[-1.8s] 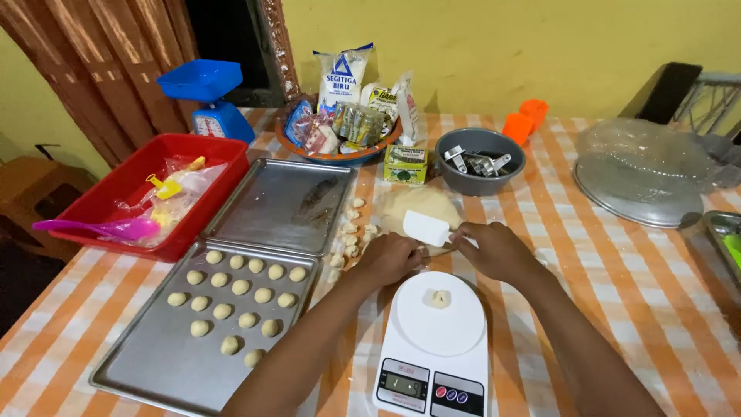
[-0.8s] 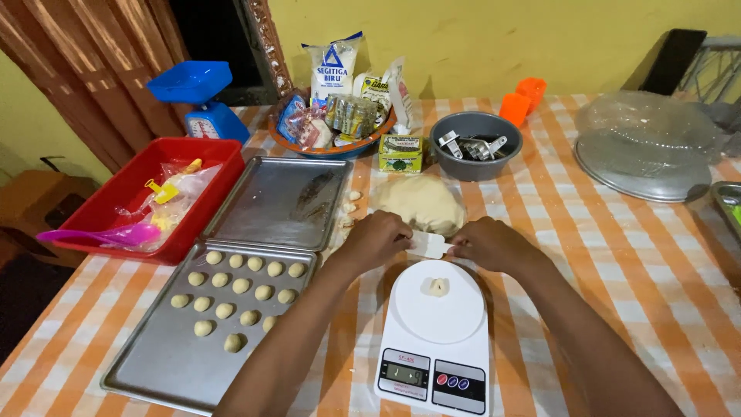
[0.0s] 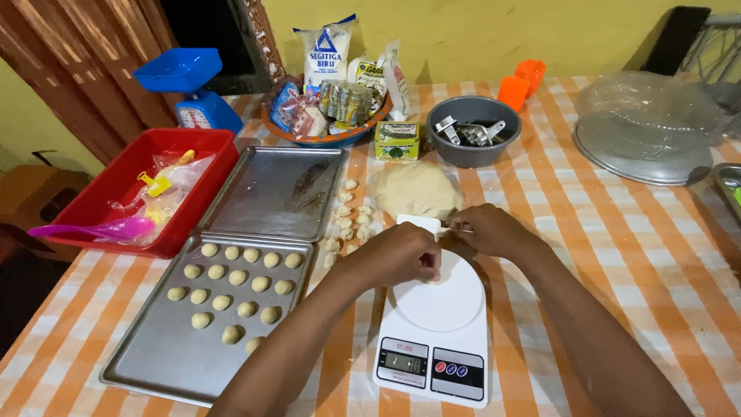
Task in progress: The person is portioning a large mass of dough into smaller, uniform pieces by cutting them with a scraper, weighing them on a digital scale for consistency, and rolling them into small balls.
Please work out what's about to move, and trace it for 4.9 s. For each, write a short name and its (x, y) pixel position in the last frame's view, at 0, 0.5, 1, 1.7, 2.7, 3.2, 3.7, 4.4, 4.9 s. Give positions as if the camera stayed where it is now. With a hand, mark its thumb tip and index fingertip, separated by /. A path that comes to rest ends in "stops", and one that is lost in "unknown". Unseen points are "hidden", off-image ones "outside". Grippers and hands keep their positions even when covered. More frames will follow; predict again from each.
white plastic spatula: (427, 226) (429, 230) (424, 214) (424, 214) (429, 215) hidden hidden (403, 225) (403, 225)
small dough piece: (435, 278) (435, 278) (435, 278) (435, 278) (439, 279) (419, 211) (419, 206) (408, 202) (403, 187)
left hand: (432, 276)/(432, 277) (406, 238)/(402, 241) (403, 241)/(392, 252) (406, 239)/(394, 249) (434, 290)/(436, 277) (417, 224)/(420, 199) (421, 225)/(429, 203) (413, 214)/(397, 196) (404, 197)/(405, 175)
right hand: (459, 235)/(449, 234) (456, 236)/(451, 238) (445, 221)/(451, 232) (440, 217)/(450, 232) (442, 223)/(458, 233) (426, 212)/(420, 230) (419, 217)/(422, 231) (413, 193)/(412, 203) (406, 191)/(404, 185)

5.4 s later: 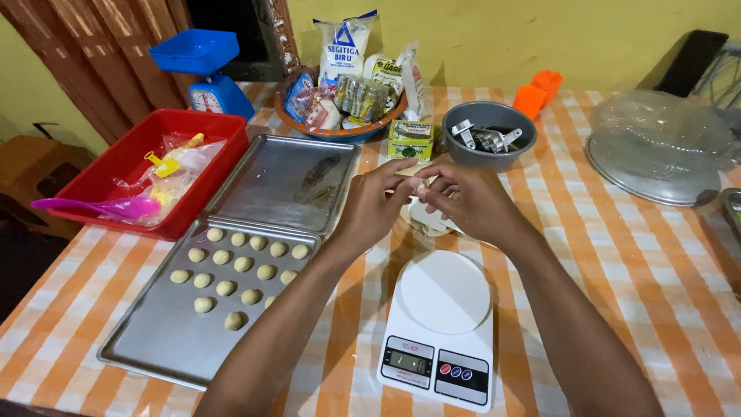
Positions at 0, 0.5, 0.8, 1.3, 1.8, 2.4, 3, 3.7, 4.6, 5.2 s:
white plastic spatula: (434, 218) (434, 218) (434, 218) (434, 218) (434, 218) (434, 218) (434, 218) (436, 215) (452, 193) (433, 217)
small dough piece: (419, 185) (420, 187) (420, 199) (422, 196) (423, 194) (399, 196) hidden hidden hidden hidden
left hand: (413, 180)/(417, 160) (419, 189)/(425, 187) (419, 189)/(419, 208) (429, 200)/(415, 202) (423, 197)/(424, 198) (398, 198)/(399, 191) (356, 196)/(360, 196) (406, 218)/(404, 224) (418, 227)/(417, 227) (416, 237)/(418, 237)
right hand: (424, 196)/(415, 175) (428, 203)/(415, 172) (424, 207)/(420, 189) (414, 220)/(417, 193) (419, 212)/(416, 186) (416, 223)/(422, 198) (441, 210)/(445, 193) (472, 226)/(474, 222) (489, 207)/(483, 203) (464, 234)/(456, 223)

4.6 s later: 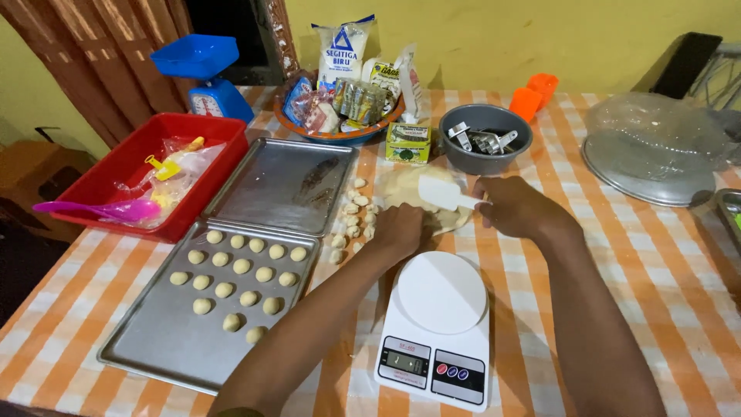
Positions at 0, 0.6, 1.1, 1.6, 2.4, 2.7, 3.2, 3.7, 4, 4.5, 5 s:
white plastic spatula: (446, 195) (428, 219) (431, 233) stops
small dough piece: hidden hidden (412, 231) (412, 206) (419, 195) (409, 195) (416, 202) (413, 202) (417, 199) (416, 205) (409, 208)
left hand: (415, 229)/(414, 228) (412, 239)/(414, 239) (405, 238)/(406, 240) (410, 211)/(414, 201) (404, 203)/(403, 174) (409, 203)/(404, 180) (420, 218)/(423, 190) (417, 213)/(408, 198) (414, 211)/(417, 194) (421, 218)/(424, 196) (418, 215)/(424, 177)
right hand: (484, 208)/(478, 204) (459, 235)/(452, 224) (461, 248)/(456, 235) (451, 231)/(450, 232) (425, 199)/(419, 189) (424, 206)/(414, 188) (424, 200)/(415, 178) (412, 206)/(409, 211) (419, 210)/(405, 201) (414, 210)/(416, 202) (416, 199)/(416, 187)

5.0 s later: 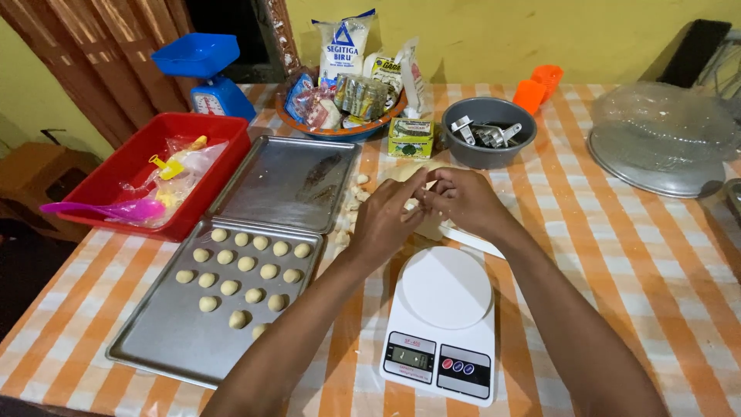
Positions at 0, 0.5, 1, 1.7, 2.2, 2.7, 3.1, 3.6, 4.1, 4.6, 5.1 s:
white plastic spatula: (433, 227) (433, 227) (433, 227) (433, 225) (434, 224) (433, 223) (452, 203) (451, 214) (438, 226) (445, 227) (438, 223)
small dough piece: (412, 204) (407, 200) (402, 197) (438, 273) stops
left hand: (421, 211)/(426, 172) (420, 206)/(427, 174) (409, 206)/(406, 193) (398, 234)/(398, 235) (393, 247)/(392, 244) (398, 247)/(392, 241) (419, 235)/(413, 237) (416, 238)/(417, 234) (414, 239)/(414, 237) (421, 230)/(431, 235) (431, 271)/(435, 270)
right hand: (419, 195)/(419, 183) (417, 197)/(416, 172) (442, 212)/(444, 213) (459, 247)/(465, 240) (460, 246)/(472, 239) (459, 245)/(471, 239) (483, 218)/(493, 228) (477, 228)/(486, 236) (453, 236)/(450, 232) (464, 242)/(461, 234) (469, 240)/(460, 234)

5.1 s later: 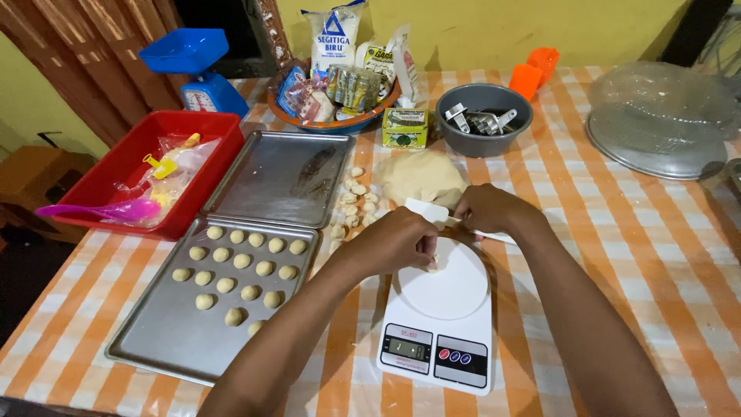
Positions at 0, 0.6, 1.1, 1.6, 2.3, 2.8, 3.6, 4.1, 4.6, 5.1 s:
small dough piece: (431, 265) (431, 265) (431, 265) (431, 265) (431, 265) (433, 262) (419, 170) (407, 163) (405, 169) (411, 185)
left hand: (425, 262)/(430, 261) (389, 242)/(387, 245) (387, 245)/(388, 249) (388, 244)/(387, 249) (392, 244)/(386, 249) (426, 255)/(434, 250) (403, 179)/(421, 154) (410, 171)/(411, 156) (405, 163)/(405, 190) (405, 174)/(400, 209)
right hand: (464, 229)/(456, 224) (459, 229)/(456, 222) (456, 229)/(456, 220) (454, 233)/(457, 223) (454, 228)/(456, 223) (461, 231)/(459, 223) (414, 181)/(414, 171) (414, 168)/(410, 150) (410, 179)/(398, 156) (406, 198)/(398, 179)

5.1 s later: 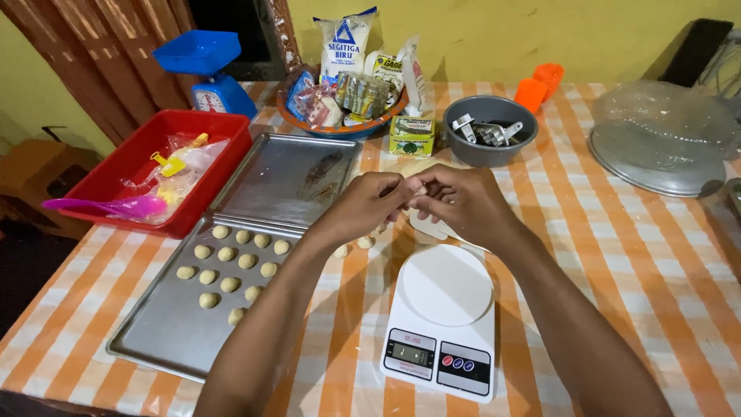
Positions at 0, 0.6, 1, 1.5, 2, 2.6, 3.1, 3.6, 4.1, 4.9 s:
white plastic spatula: (433, 227) (433, 227) (433, 227) (433, 227) (439, 221) (463, 194) (449, 203) (433, 211) (423, 216) (430, 221)
left hand: (414, 180)/(408, 214) (423, 201)/(429, 184) (362, 260)/(369, 251) (348, 253)/(350, 250) (399, 229)/(387, 230) (426, 218)/(424, 218) (411, 226)/(409, 229) (411, 232)/(409, 234) (418, 241)/(418, 237) (412, 237)/(415, 234)
right hand: (414, 204)/(406, 185) (414, 204)/(420, 186) (425, 197)/(435, 183) (446, 211)/(451, 207) (466, 229)/(467, 225) (500, 207)/(497, 209) (473, 221)/(470, 219) (457, 229)/(453, 224) (447, 232)/(440, 229) (454, 239)/(449, 238)

